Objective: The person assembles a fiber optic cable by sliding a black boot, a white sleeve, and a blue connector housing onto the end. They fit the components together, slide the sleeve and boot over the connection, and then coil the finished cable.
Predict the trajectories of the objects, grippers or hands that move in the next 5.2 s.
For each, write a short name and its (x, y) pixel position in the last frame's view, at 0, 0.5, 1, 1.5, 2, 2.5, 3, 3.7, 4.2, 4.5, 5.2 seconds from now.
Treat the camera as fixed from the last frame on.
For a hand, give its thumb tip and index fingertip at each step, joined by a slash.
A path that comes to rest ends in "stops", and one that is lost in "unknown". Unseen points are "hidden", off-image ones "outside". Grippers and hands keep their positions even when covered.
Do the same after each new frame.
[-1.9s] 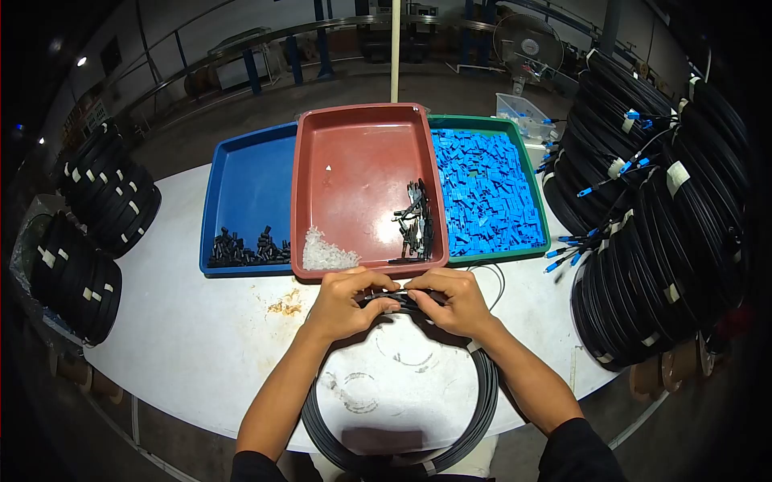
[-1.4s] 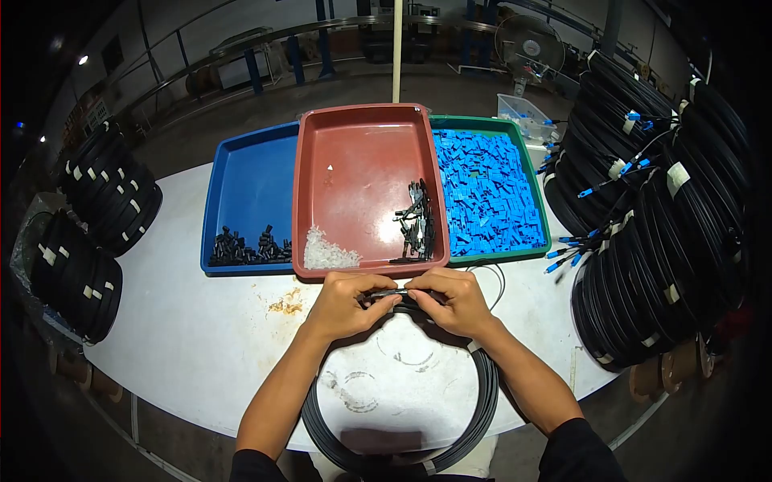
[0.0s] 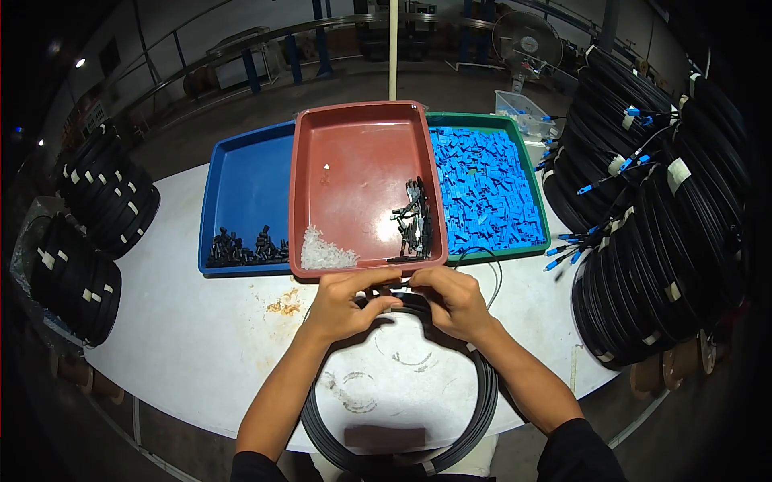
left hand: (397, 294)/(395, 280) (397, 298)/(396, 292) (402, 303)/(401, 295) (398, 301)/(398, 293) (401, 306)/(401, 295) (402, 308)/(401, 299) (402, 308)/(398, 305) (397, 311)/(402, 303) (402, 315)/(403, 306) (399, 313)/(405, 303) (395, 300)/(392, 270)
right hand: (421, 293)/(413, 284) (418, 301)/(416, 295) (418, 304)/(420, 298) (421, 306)/(420, 301) (419, 309)/(416, 302) (420, 307)/(419, 303) (420, 310)/(422, 305) (415, 311)/(415, 300) (411, 306)/(417, 299) (413, 307)/(416, 301) (428, 304)/(412, 287)

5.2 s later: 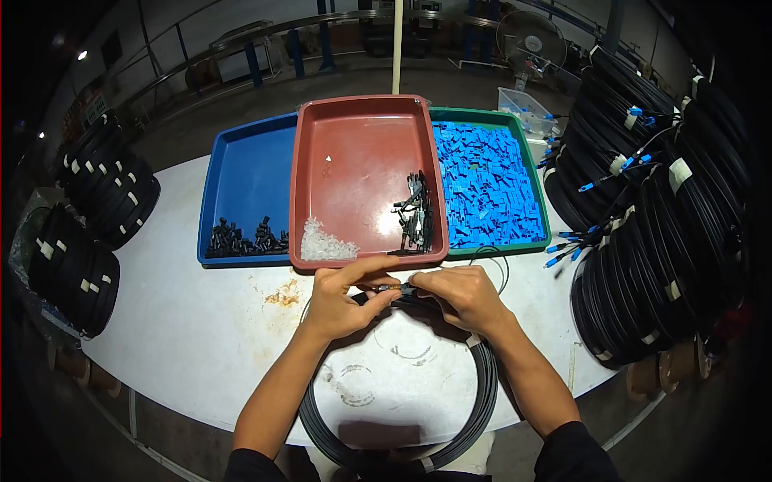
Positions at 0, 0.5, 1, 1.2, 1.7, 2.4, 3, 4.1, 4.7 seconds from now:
coiled black fiber cable: (398, 383) (398, 383) (398, 381) (398, 383) (394, 380) (392, 375) (383, 356) (388, 364) (401, 382)
black connector with boot: (401, 288) (397, 289) (397, 290) (396, 290) (401, 300) (400, 304) (402, 300) (401, 298) (409, 288)
small translucent white sleeve: hidden hidden hidden hidden hidden hidden hidden (340, 222) (378, 266)
left hand: (395, 292)/(393, 261) (389, 293)/(380, 256) (391, 294)/(386, 271) (389, 295)/(383, 283) (362, 265)/(362, 258) (309, 219)/(321, 205) (314, 228)/(325, 225) (335, 224)/(335, 217) (377, 266)/(377, 259)
right hand: (428, 296)/(413, 279) (429, 305)/(401, 287) (430, 304)/(399, 287) (423, 302)/(399, 286) (422, 306)/(400, 294) (420, 309)/(400, 297) (421, 305)/(405, 294) (419, 303)/(406, 292) (419, 293)/(413, 283)

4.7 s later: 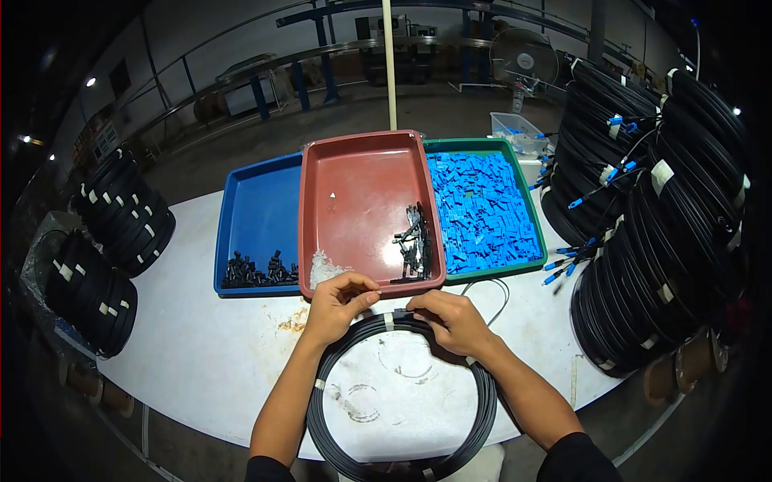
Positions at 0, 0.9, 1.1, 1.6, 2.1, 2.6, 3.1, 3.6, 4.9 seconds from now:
black connector with boot: (408, 312) (402, 313) (402, 313) (402, 313) (402, 320) (403, 326) (404, 328) (403, 326) (455, 267)
small translucent white sleeve: (378, 293) (390, 313) (391, 313) (392, 313) (388, 321) (390, 331) (392, 334) (392, 331) (444, 260)
left hand: (377, 293)/(377, 287) (385, 315)/(385, 308) (385, 317)/(385, 309) (387, 320)/(389, 301) (384, 323)/(387, 307) (373, 327)/(392, 323) (373, 330)/(390, 329) (372, 326)/(388, 325) (395, 316)/(396, 303)
right hand: (417, 316)/(410, 307) (423, 317)/(411, 308) (424, 318)/(411, 308) (421, 319)/(411, 311) (412, 321)/(415, 311) (411, 326)/(412, 317) (412, 328)/(411, 320) (410, 328)/(410, 319) (459, 272)/(467, 270)

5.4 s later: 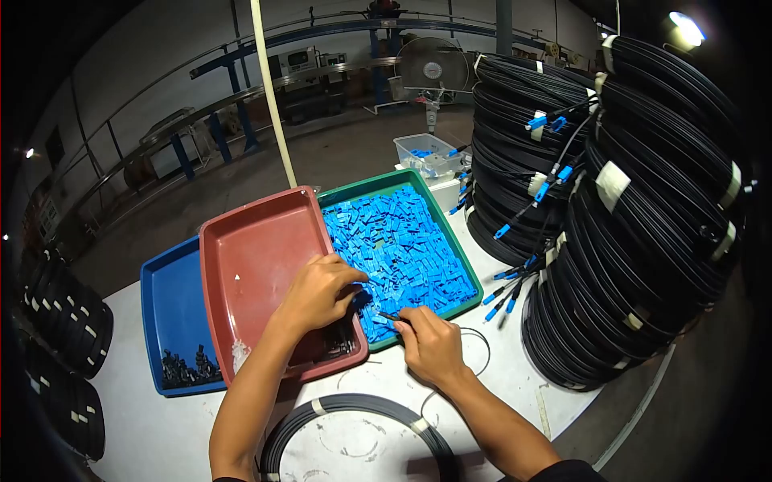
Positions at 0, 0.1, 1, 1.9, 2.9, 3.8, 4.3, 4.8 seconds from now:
coiled black fiber cable: (358, 455) (359, 445) (367, 431) (351, 479) outside stops
black connector with boot: (393, 318) (395, 316) (382, 329) (338, 375) (322, 419) (322, 407) (323, 396) (325, 397)
small translucent white sleeve: (381, 313) (383, 312) (369, 326) (323, 378) hidden (306, 408) (302, 396) (306, 401)
blue connector housing: hidden hidden hidden (289, 382) hidden hidden (283, 403) (290, 402)
left hand: (353, 294)/(364, 281) (363, 287)/(371, 276) (401, 250)/(411, 238) (298, 386)/(299, 375) (311, 415)/(304, 408) (303, 410)/(299, 406) (295, 405)/(278, 397) (293, 406)/(283, 404)
right hand: (397, 324)/(403, 320) (399, 321)/(405, 318) (388, 334)/(392, 329) (351, 381)/(351, 372) (338, 428)/(317, 414) (331, 413)/(325, 398) (338, 401)/(340, 394) (342, 396)/(341, 391)

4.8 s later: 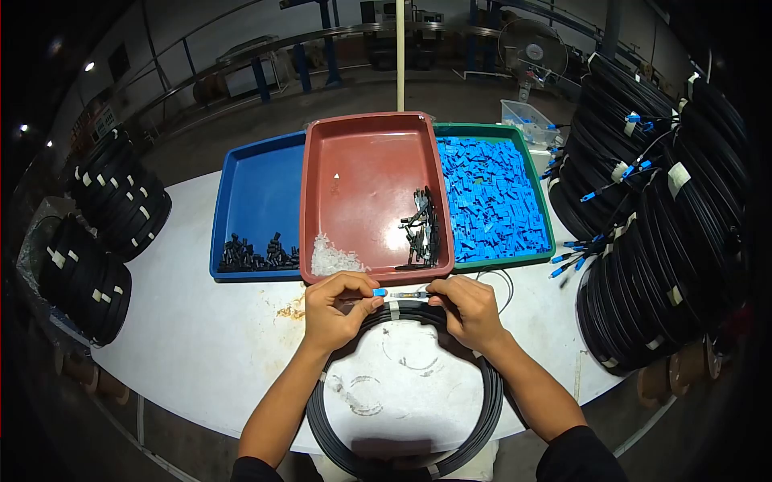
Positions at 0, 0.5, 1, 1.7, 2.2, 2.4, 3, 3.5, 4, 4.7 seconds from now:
black connector with boot: (416, 294) (416, 293) (416, 306) (413, 313) stops
blue connector housing: (379, 293) (384, 297) (396, 309) (393, 316) (394, 317) (392, 316) (395, 317) (391, 317) hidden hidden
left hand: (379, 299)/(372, 293) (383, 302)/(375, 280) (395, 313)/(391, 289) (396, 320)/(396, 293) (399, 320)/(400, 294) (398, 319)/(402, 294) (402, 320)/(404, 294) (395, 321)/(398, 306) (401, 324)/(405, 315) (401, 330)/(411, 320)
right hand: (432, 297)/(436, 289) (431, 297)/(435, 288) (426, 306)/(428, 298) (421, 316)/(427, 307) (418, 317)/(425, 309) (418, 316)/(423, 309) (418, 313)/(419, 309) (417, 318)/(420, 310) (412, 322)/(415, 313) (421, 329)/(424, 322)

